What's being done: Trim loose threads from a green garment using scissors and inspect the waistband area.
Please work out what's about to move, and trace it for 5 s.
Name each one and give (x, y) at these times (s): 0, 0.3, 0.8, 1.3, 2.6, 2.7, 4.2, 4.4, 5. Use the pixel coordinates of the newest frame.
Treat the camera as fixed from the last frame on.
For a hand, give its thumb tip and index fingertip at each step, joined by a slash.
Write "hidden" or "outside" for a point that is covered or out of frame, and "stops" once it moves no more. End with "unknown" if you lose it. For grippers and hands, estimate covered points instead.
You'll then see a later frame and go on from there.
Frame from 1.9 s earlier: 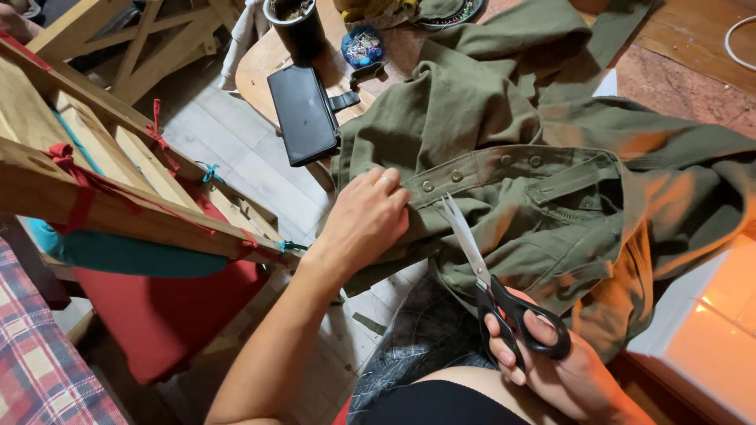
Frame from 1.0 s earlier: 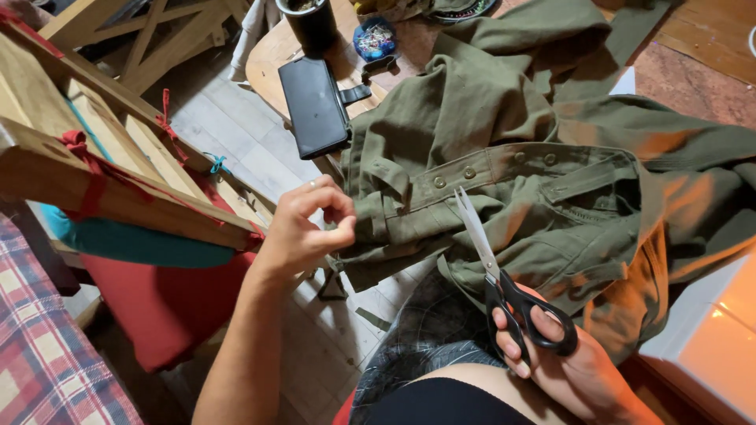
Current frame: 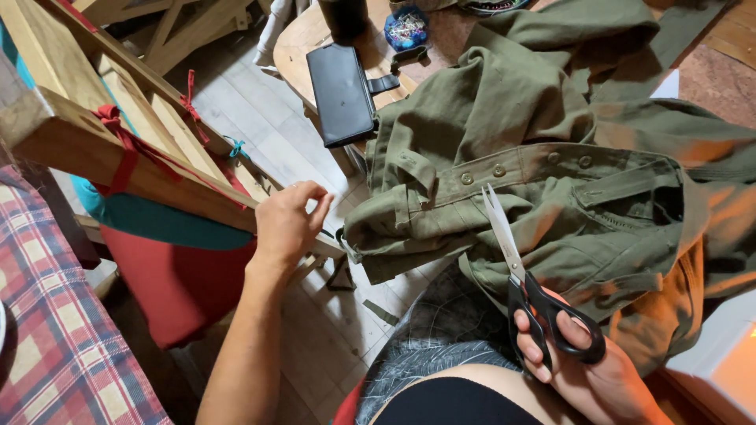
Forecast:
black-handled scissors: (520, 277) (518, 278) (519, 280) (473, 295) (468, 291) (468, 290) hidden outside outside
left hand: (330, 203)/(325, 196) (396, 228)/(387, 218) (399, 228)/(391, 228) (399, 228)/(392, 230) (397, 234)/(389, 234) (397, 233)/(389, 234) (444, 225)/(442, 218) (506, 196)/(498, 158) (553, 176)/(541, 171)
right hand: (563, 319)/(524, 296) (562, 318)/(523, 294) (565, 325)/(523, 294) (519, 334)/(487, 303) (497, 339)/(474, 301) (497, 339)/(475, 302) unknown

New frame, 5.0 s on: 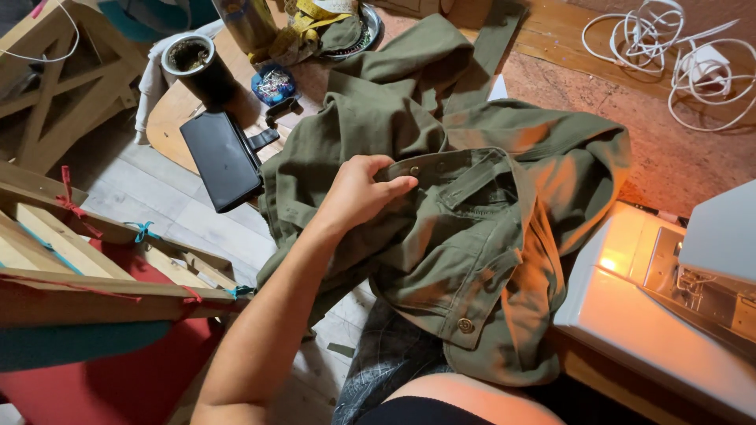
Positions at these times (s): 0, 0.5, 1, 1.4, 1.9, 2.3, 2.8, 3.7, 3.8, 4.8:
olive green trousers: (437, 192) (438, 189) (407, 181) (414, 172) (413, 175) (418, 170) (416, 167) (416, 170) stops
left hand: (413, 188)/(405, 185) (376, 188)/(367, 200) (274, 276)/(263, 269) (309, 271)/(299, 263) (331, 264)/(324, 218) (327, 217)/(330, 221) (322, 210)/(325, 219) (361, 254)/(359, 260) (355, 263)/(361, 262) (342, 282)/(342, 282)

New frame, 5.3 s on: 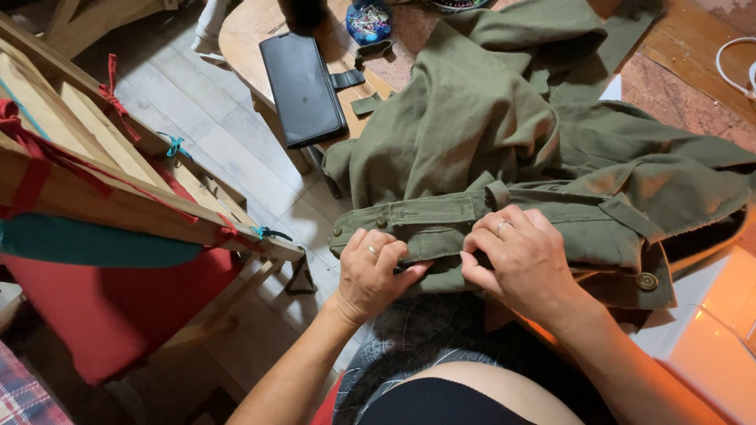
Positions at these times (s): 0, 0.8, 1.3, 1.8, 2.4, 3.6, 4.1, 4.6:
olive green trousers: (522, 159) (519, 159) (520, 158) (524, 159) (524, 160) (531, 160) (537, 159) (539, 159)
left hand: (430, 264)/(403, 252) (406, 250)/(401, 244) (422, 241)/(404, 194) (421, 266)/(392, 175) (481, 226)/(470, 230) (501, 231)/(492, 219) (471, 243)/(456, 230) (495, 220)/(484, 221)
right hand: (462, 244)/(474, 251) (492, 255)/(486, 248) (480, 233)/(486, 221) (483, 243)/(509, 202) (507, 254)/(513, 242) (515, 258)/(517, 243) (519, 257)/(518, 242) (558, 275)/(561, 263)

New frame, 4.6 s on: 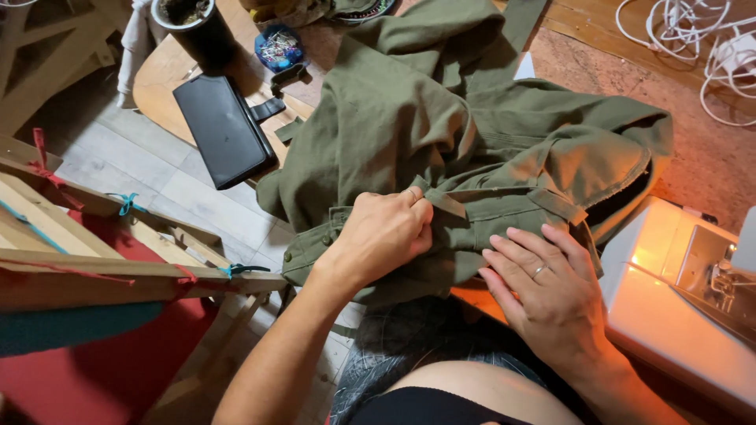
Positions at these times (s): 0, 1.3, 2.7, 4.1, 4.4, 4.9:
olive green trousers: (446, 156) (458, 160) (466, 158) (469, 156) stops
left hand: (424, 221)/(414, 224) (469, 233)/(468, 231) (484, 223)/(486, 224) (493, 220)/(494, 224) (514, 222)/(519, 219) (515, 215)/(520, 217)
right hand: (485, 266)/(484, 253) (503, 282)/(501, 268) (504, 286)/(503, 266) (503, 289)/(504, 268) (496, 302)/(498, 263) (498, 315)/(506, 280)

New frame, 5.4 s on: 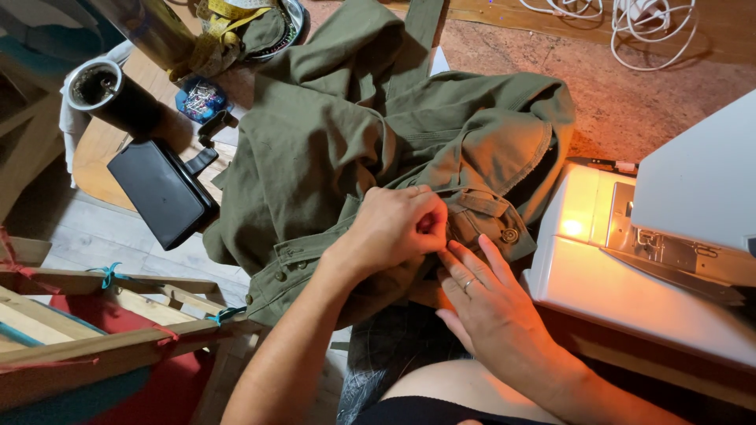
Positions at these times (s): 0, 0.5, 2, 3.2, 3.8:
black-handled scissors: (702, 288) (702, 288) (702, 288) (702, 288) (659, 359)
left hand: (432, 228)/(433, 226) (449, 231)/(437, 224) (429, 239)/(428, 237) (428, 235)/(431, 244) (439, 235)/(436, 231)

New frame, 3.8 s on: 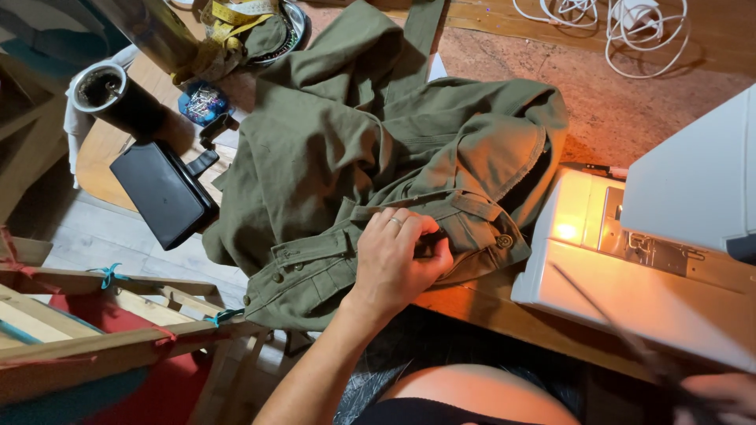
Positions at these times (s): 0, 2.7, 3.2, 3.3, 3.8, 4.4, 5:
black-handled scissors: (650, 360) (669, 291) (669, 291) (669, 291) (669, 291) (669, 291) hidden
left hand: (434, 236)/(431, 232) (430, 246)/(422, 246) (371, 338)/(369, 343) (340, 371)/(335, 373) (354, 374)/(355, 374) (325, 402)/(331, 403) (310, 279)/(280, 265)

